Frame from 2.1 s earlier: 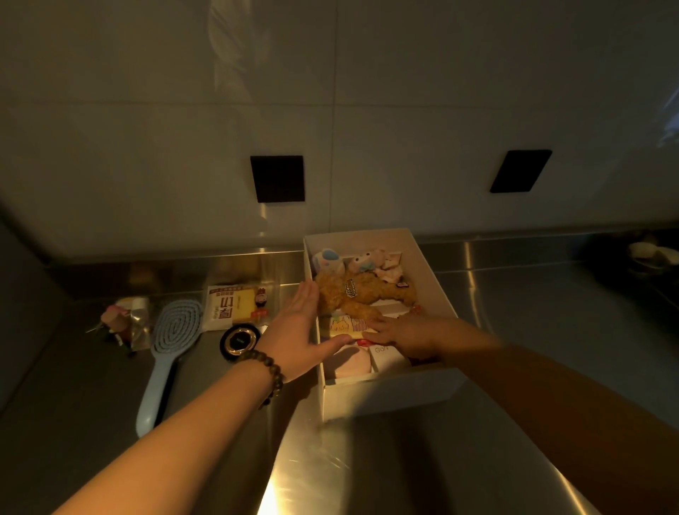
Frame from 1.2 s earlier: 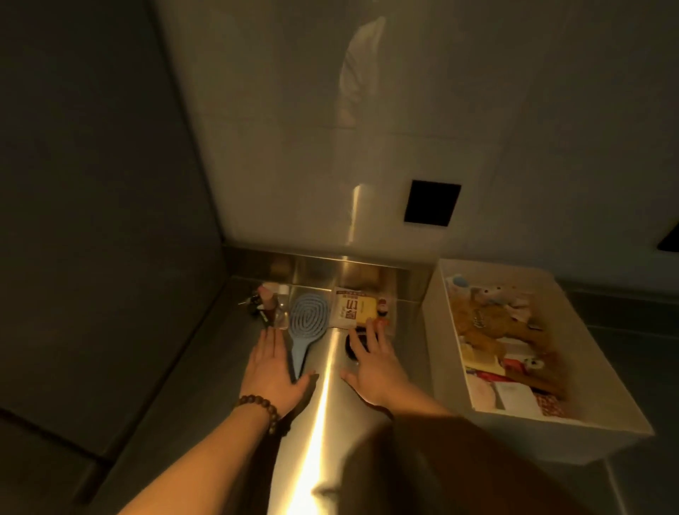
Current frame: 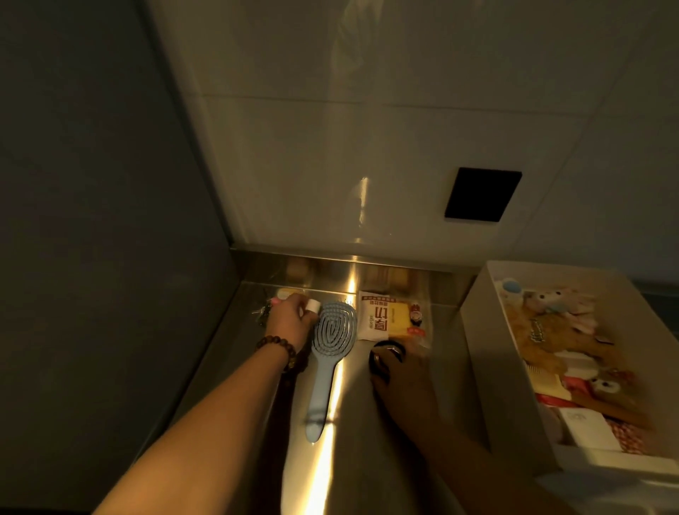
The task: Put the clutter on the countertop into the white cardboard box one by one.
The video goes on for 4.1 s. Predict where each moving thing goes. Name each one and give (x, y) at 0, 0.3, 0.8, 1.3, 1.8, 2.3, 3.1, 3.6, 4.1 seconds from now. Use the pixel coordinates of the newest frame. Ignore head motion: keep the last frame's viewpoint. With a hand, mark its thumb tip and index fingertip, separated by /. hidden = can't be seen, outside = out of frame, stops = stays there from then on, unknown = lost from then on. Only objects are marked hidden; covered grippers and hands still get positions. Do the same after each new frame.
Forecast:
round black compact with gold ring: (387, 358) (390, 350) (570, 324) (519, 391) (534, 401) stops
small clear bottle with white cap: (310, 314) (306, 305) (439, 303) (489, 316) (611, 319) (579, 365) stops
left hand: (313, 313)/(308, 302) (311, 310)/(307, 291) (447, 300)/(444, 273) (497, 311)/(495, 285) (634, 317)/(628, 280) (568, 308)/(576, 284) (628, 373)/(566, 278) (579, 408)/(521, 304) (585, 406)/(516, 303)
right hand: (376, 367)/(374, 352) (375, 370)/(375, 337) (556, 348)/(560, 301) (515, 422)/(496, 375) (611, 336)/(597, 317) (598, 351)/(589, 339) (618, 356)/(611, 329) (614, 369)/(603, 369) (606, 386)/(588, 353)

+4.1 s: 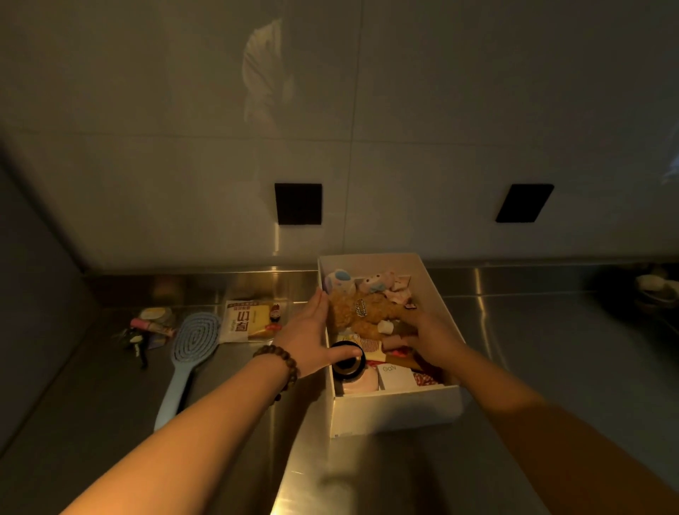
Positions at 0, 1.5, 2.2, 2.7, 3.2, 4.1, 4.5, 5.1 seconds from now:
keychain with black strap: (136, 342) (140, 343) (113, 321) (253, 261) (387, 333) (412, 378) stops
pink lip gloss tube: (152, 327) (148, 326) (148, 288) (360, 245) (433, 306) (392, 352) (382, 374) (361, 327)
small white and green container: (157, 315) hidden (142, 280) hidden hidden (382, 360) (374, 381) (380, 377)
left hand: (360, 350)/(327, 285) (151, 335)/(138, 319) (121, 315)/(115, 308) (264, 258)/(261, 242) (402, 335)/(402, 319) (352, 321)/(336, 273) (351, 319)/(332, 272) (348, 315)/(332, 270)
right hand: (395, 337)/(386, 315) (148, 334)/(143, 312) (142, 296)/(137, 279) (349, 257)/(344, 236) (422, 313)/(417, 292) (386, 364)/(374, 346) (380, 382)/(369, 371) (361, 331)/(356, 324)

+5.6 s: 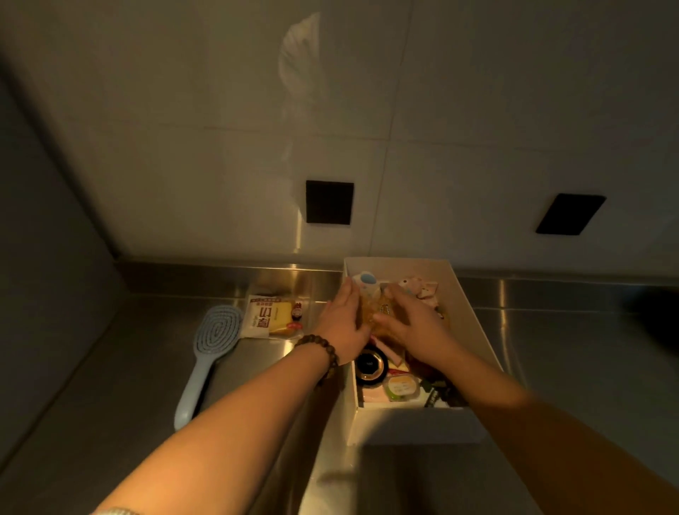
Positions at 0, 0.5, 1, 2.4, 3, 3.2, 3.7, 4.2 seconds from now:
light blue hairbrush: (207, 358) (207, 358) (198, 347) (317, 283) (379, 283) (422, 290) (440, 327) (433, 323)
yellow and white snack packet: (275, 316) (275, 316) (268, 317) (393, 363) (411, 374) stops
left hand: (374, 319)/(360, 274) (228, 355)/(195, 322) (198, 359)/(186, 356) (309, 305)/(300, 295) (377, 309)/(365, 291) (436, 329)/(429, 293) (381, 349)/(358, 295) (380, 350)/(356, 292)
right hand: (373, 315)/(379, 282) (249, 342)/(268, 308) (282, 327)/(292, 314) (410, 354)/(411, 341) (383, 297)/(368, 301) (410, 289)/(404, 286) (431, 345)/(437, 326) (408, 349)/(433, 308)

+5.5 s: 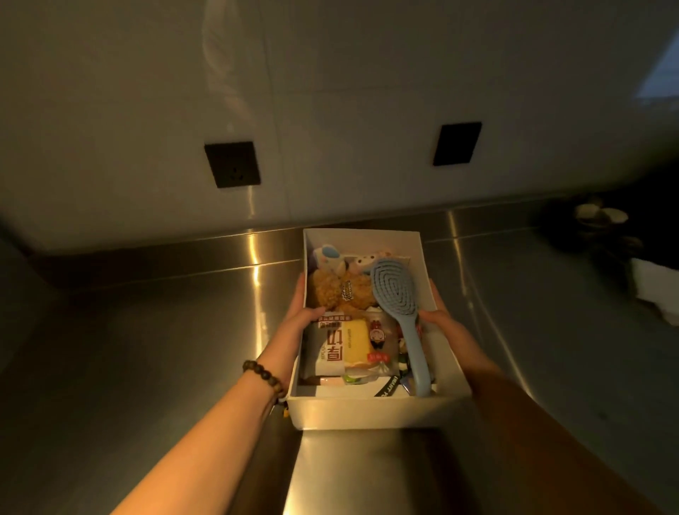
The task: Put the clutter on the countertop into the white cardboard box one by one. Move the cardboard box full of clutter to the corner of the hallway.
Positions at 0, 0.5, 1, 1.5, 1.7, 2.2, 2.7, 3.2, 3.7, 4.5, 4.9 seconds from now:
white cardboard box: (371, 327) outside outside hidden hidden hidden hidden hidden outside outside outside

